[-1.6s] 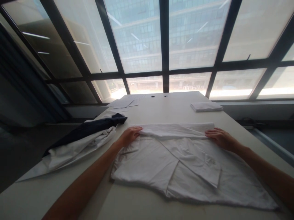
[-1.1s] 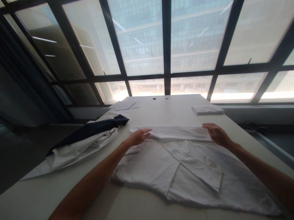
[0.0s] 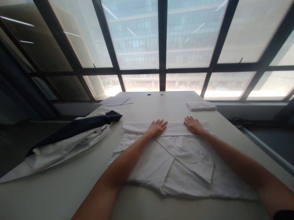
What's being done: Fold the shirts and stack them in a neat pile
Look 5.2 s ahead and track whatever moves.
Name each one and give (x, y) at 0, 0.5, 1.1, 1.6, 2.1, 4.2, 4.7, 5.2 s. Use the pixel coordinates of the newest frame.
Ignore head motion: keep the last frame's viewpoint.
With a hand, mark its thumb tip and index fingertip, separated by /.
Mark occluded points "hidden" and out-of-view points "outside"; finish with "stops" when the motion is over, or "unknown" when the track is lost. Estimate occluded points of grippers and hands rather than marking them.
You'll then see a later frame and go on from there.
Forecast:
left hand: (166, 127)/(167, 122) (166, 127)/(167, 122) (168, 131)/(171, 126) (168, 131)/(171, 126) (170, 133)/(170, 135) (171, 121)/(171, 123) (171, 132)/(173, 134) (171, 130)/(173, 127)
right hand: (185, 122)/(185, 118) (196, 122)/(195, 120) (188, 126)/(186, 121) (191, 125)/(191, 121) (201, 117)/(195, 114) (199, 130)/(198, 128) (211, 129)/(208, 125) (192, 124)/(188, 120)

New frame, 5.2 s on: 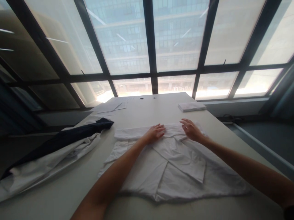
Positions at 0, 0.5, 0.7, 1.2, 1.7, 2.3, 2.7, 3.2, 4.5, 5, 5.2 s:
right hand: (183, 126)/(179, 122) (187, 126)/(186, 122) (174, 127)/(174, 123) (179, 127)/(179, 123) (187, 136)/(186, 134) (187, 137)/(188, 139) (188, 136)/(190, 139) (167, 126)/(167, 122) unknown

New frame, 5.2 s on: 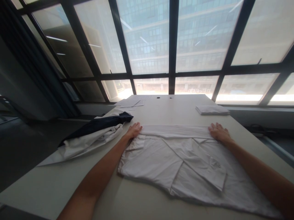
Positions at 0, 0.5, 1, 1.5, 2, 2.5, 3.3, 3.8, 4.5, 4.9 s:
white shirt: (182, 159) (182, 160) (182, 160) (181, 160) (181, 159) (183, 160) (182, 157) (183, 148) (180, 142) (180, 141)
left hand: (141, 127)/(141, 124) (152, 131)/(152, 126) (151, 131)/(151, 126) (151, 131)/(151, 126) (149, 142)/(152, 135) (132, 182)/(142, 164) (130, 166)/(135, 165) (136, 144)/(135, 147) (139, 139)/(137, 140) (138, 140)/(135, 143)
right hand: (210, 127)/(212, 124) (206, 127)/(204, 122) (206, 129)/(204, 125) (206, 129)/(202, 126) (207, 133)/(204, 126) (236, 183)/(223, 166) (264, 198)/(244, 186) (252, 163)/(252, 163) (237, 147)/(236, 151) (232, 146)/(233, 149)

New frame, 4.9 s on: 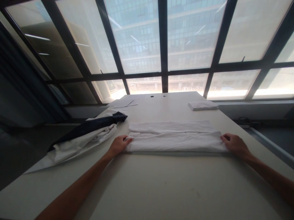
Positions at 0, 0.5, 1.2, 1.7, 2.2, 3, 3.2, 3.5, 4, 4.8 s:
left hand: (132, 138)/(129, 141) (129, 138)/(128, 142) (144, 136)/(145, 130) (171, 149)/(176, 140) (172, 149)/(176, 140) (138, 149)/(144, 140) (127, 139)/(130, 136) (129, 141)/(127, 143) (130, 139)/(127, 142) (143, 148)/(147, 139)
right hand: (220, 137)/(221, 140) (221, 136)/(222, 139) (202, 135)/(198, 129) (181, 143)/(181, 133) (207, 137)/(208, 130) (210, 138)/(211, 132) (210, 138)/(212, 132) (213, 136)/(214, 133) (215, 133)/(217, 134) (178, 147)/(175, 137)

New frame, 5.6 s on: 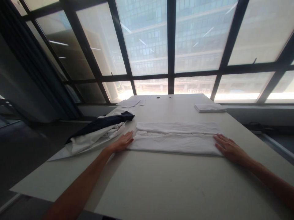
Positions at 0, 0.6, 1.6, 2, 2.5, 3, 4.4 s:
white shirt: (177, 137) (177, 137) (177, 136) (170, 130) (161, 128) (161, 128) (164, 128)
left hand: (134, 139)/(134, 133) (134, 155)/(142, 140) (136, 156)/(141, 141) (141, 150)/(137, 147) (148, 155)/(138, 156) (136, 135)/(139, 132) (154, 161)/(161, 146)
right hand: (216, 144)/(213, 137) (217, 147)/(212, 139) (211, 151)/(213, 150) (197, 135)/(202, 130) (186, 121)/(189, 117) (166, 134)/(167, 126) (180, 149)/(172, 140)

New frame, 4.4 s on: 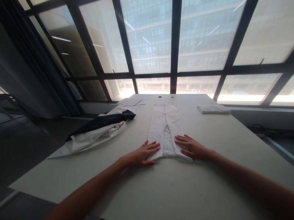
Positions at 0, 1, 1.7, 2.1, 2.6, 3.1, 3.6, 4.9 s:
left hand: (155, 163)/(162, 148) (157, 157)/(164, 149) (156, 162)/(165, 152) (155, 160)/(163, 150) (167, 134)/(168, 127) (163, 147)/(166, 137) (143, 160)/(156, 149) (150, 157)/(160, 154)
right hand: (182, 151)/(174, 142) (184, 157)/(173, 149) (183, 166)/(173, 155) (186, 157)/(177, 152) (184, 157)/(176, 152) (187, 159)/(177, 153) (194, 160)/(180, 152) (191, 159)/(181, 155)

